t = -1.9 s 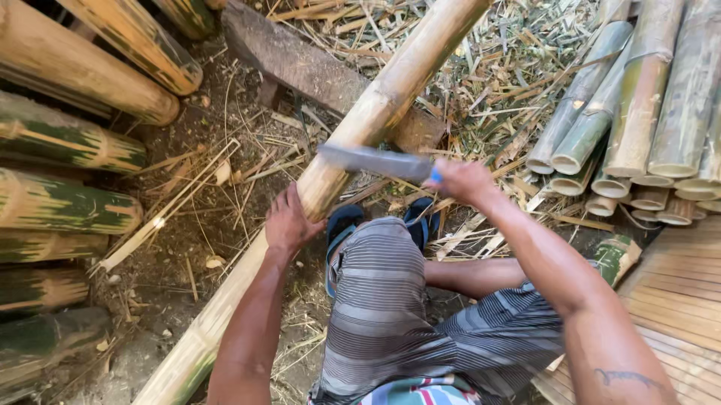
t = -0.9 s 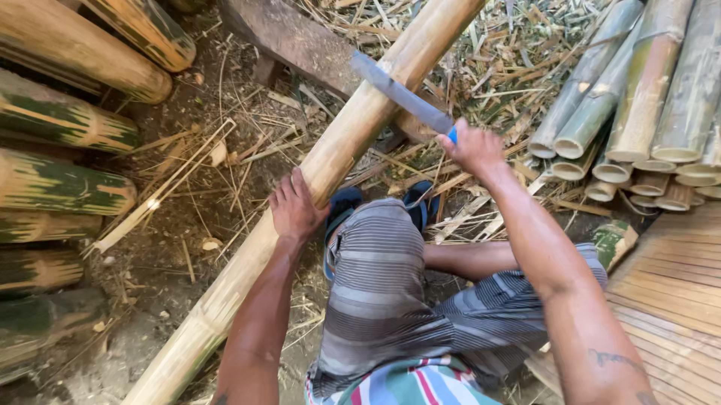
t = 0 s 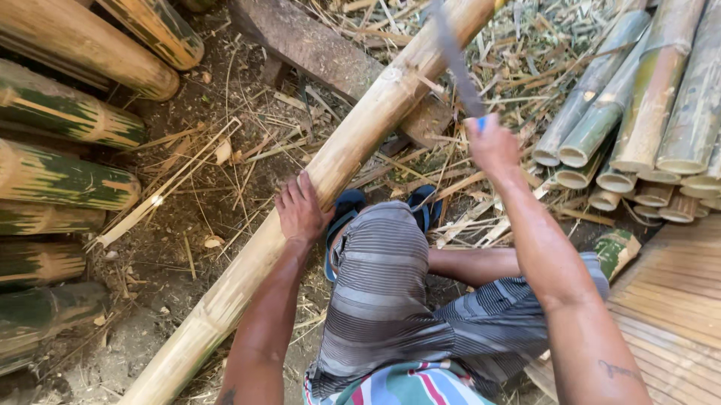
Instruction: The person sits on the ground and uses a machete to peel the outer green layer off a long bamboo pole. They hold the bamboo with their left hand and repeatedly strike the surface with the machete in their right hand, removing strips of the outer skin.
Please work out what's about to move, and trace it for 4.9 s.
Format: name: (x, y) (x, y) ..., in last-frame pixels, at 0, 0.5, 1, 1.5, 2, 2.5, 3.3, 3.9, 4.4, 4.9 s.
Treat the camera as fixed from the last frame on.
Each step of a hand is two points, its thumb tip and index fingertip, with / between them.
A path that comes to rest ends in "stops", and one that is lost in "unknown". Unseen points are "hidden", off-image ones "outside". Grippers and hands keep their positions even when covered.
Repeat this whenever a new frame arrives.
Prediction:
long partly peeled bamboo pole: (318, 189) (319, 184) (325, 185) (313, 179) (310, 181) (310, 184) (305, 184) (317, 191) (340, 183) (307, 212)
machete with blue handle: (462, 77) (400, 141) (495, 64) (445, 83) (409, 110) (408, 124) (402, 130) (481, 67) (449, 109) (414, 132)
left hand: (335, 210)/(300, 171) (332, 208)/(301, 170) (336, 211)/(303, 175) (324, 209)/(287, 164) (322, 205)/(286, 164) (322, 204)/(287, 163) (319, 203)/(283, 161) (331, 217)/(306, 185) (344, 212)/(315, 158) (284, 287)/(255, 232)
right hand: (469, 120)/(481, 132) (428, 169)/(449, 164) (490, 102)/(503, 118) (454, 127)/(475, 123) (428, 142)/(446, 145) (438, 148)/(454, 150) (426, 160)/(444, 156) (489, 100)/(508, 113) (450, 163)/(469, 155) (432, 174)/(446, 157)

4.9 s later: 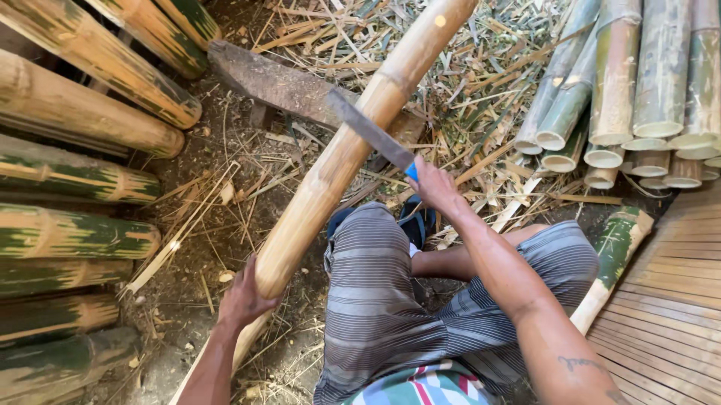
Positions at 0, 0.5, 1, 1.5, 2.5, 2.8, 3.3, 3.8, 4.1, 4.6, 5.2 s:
long partly peeled bamboo pole: (296, 231) (281, 238) (281, 234) (282, 237) (280, 233) (278, 234) (283, 238) (287, 239) (288, 246) (288, 243) (283, 240)
machete with blue handle: (385, 144) (370, 153) (392, 115) (394, 126) (367, 175) (402, 111) (433, 106) (433, 121) (417, 123) (408, 119) (379, 130)
left hand: (281, 303)/(250, 254) (321, 227)/(281, 187) (316, 223)/(283, 190) (321, 225)/(285, 195) (321, 227)/(282, 192) (321, 225)/(283, 191) (321, 225)/(283, 191) (325, 228)/(286, 193) (317, 228)/(295, 191) (320, 231)/(283, 197) (315, 228)/(281, 196)
right hand: (409, 180)/(419, 162) (393, 188)/(408, 175) (405, 148)/(423, 152) (417, 153)/(434, 158) (403, 182)/(421, 173) (424, 146)/(442, 146) (463, 124)/(482, 129) (436, 163)/(451, 159) (423, 166)/(441, 157) (422, 158)/(438, 153) (398, 166)/(418, 160)

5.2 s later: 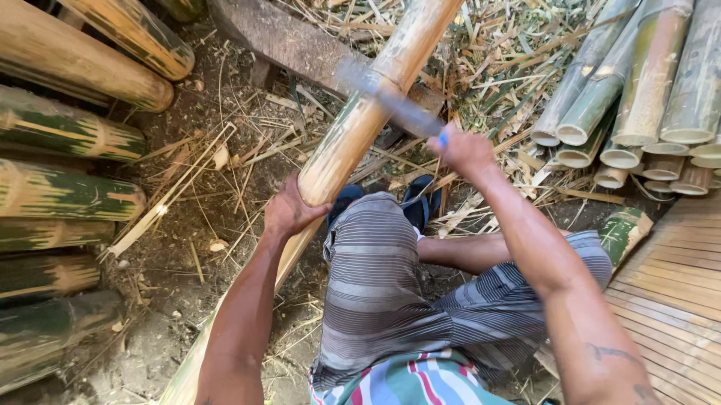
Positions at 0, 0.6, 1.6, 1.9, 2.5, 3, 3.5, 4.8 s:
long partly peeled bamboo pole: (295, 225) (293, 228) (284, 227) (284, 226) (283, 223) (286, 224) (295, 229) (286, 236)
machete with blue handle: (406, 111) (406, 134) (411, 100) (480, 64) (398, 115) (404, 123) (493, 87) (471, 63)
left hand: (330, 214)/(294, 177) (330, 212)/(291, 173) (321, 212)/(290, 175) (320, 210)/(290, 174) (314, 205)/(290, 171) (316, 203)/(291, 174) (329, 213)/(300, 176) (318, 219)/(289, 179)
right hand: (423, 154)/(445, 147) (438, 152)/(456, 153) (434, 136)/(447, 143) (467, 102)/(476, 117) (421, 154)/(439, 155) (424, 149)/(443, 144) (480, 129)/(489, 136) (461, 106)/(475, 112)

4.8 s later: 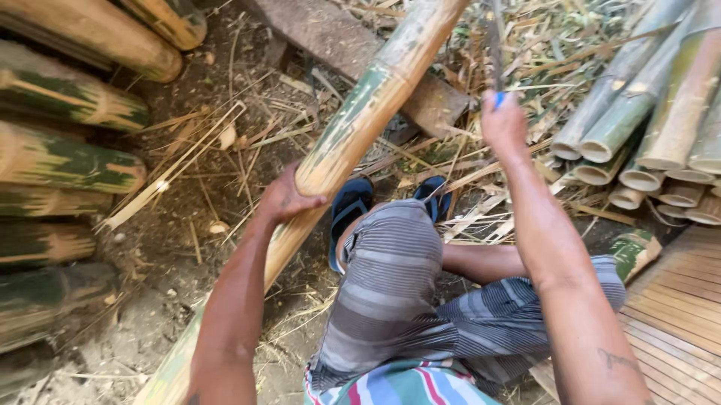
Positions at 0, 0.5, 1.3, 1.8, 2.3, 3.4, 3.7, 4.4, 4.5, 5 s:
long partly peeled bamboo pole: (290, 219) (293, 218) (297, 224) (296, 225) (299, 225) (303, 230) (308, 230) (317, 227) stops
machete with blue handle: (496, 56) (417, 97) (380, 168) (460, 73) (443, 84) (445, 91) (414, 159) (436, 111) (419, 151) (533, 60)
left hand: (324, 205)/(297, 161) (328, 209)/(297, 163) (338, 212)/(297, 170) (339, 211)/(299, 166) (346, 213)/(304, 170) (346, 217)/(309, 180) (349, 216)/(311, 178) (366, 214)/(317, 179) (367, 215)/(318, 180) (359, 219)/(320, 179)
right hand: (481, 100)/(493, 108) (441, 131)/(463, 126) (421, 177)/(441, 168) (468, 114)/(485, 123) (463, 120)/(489, 117) (466, 129)/(490, 132) (456, 170)/(472, 160) (465, 149)/(488, 142) (463, 161)/(481, 152) (519, 100)/(529, 114)

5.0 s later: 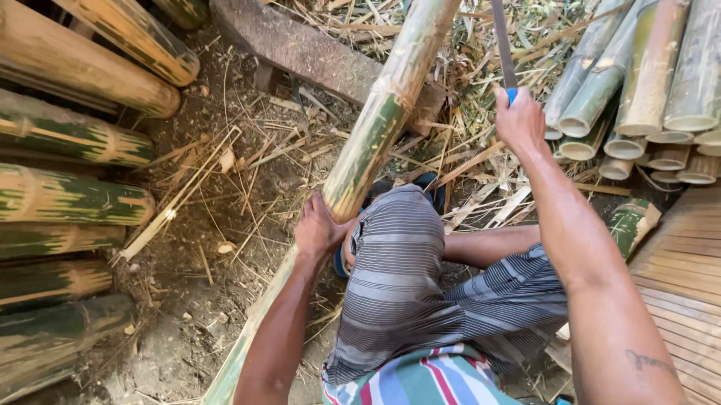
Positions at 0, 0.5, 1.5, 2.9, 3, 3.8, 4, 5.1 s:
long partly peeled bamboo pole: (319, 235) (253, 214) (273, 229) (270, 234) (268, 231) (265, 223) (263, 226) (260, 226)
machete with blue handle: (505, 51) (423, 116) (419, 105) (393, 114) (376, 137) (350, 159) (384, 110) (361, 168)
left hand: (358, 220)/(316, 186) (298, 201)/(251, 159) (316, 223)/(276, 180) (310, 217)/(272, 181) (310, 218)/(271, 181) (311, 210)/(264, 177) (310, 212)/(264, 178) (304, 210)/(265, 180)
right hand: (497, 89)/(509, 102) (437, 160)/(456, 155) (435, 149)/(453, 143) (413, 146)/(434, 140) (405, 160)/(426, 153) (387, 165)/(408, 158) (405, 140)/(426, 137) (398, 170)/(417, 168)

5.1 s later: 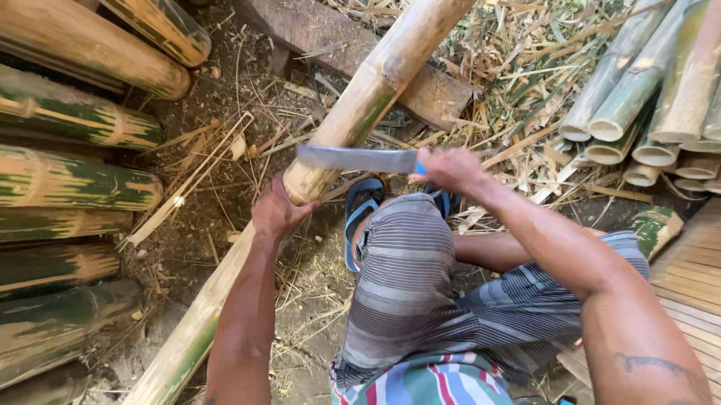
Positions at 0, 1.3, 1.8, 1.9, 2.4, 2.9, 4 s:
long partly peeled bamboo pole: (274, 217) (275, 214) (265, 215) (265, 214) (262, 212) (261, 215) (354, 161)
machete with blue handle: (379, 161) (435, 57) (419, 59) (391, 85) (397, 77) (383, 133) (456, 102)
left hand: (320, 203)/(280, 169) (322, 208)/(276, 167) (313, 199)/(266, 162) (313, 201)/(267, 164) (309, 202)/(267, 164) (307, 196)/(266, 162) (384, 155)/(360, 105)
right hand: (418, 165)/(438, 163) (446, 103)/(470, 99) (427, 99)/(450, 99) (415, 121)/(438, 118) (419, 117)/(444, 116) (422, 127)/(444, 119) (453, 156)/(472, 151)

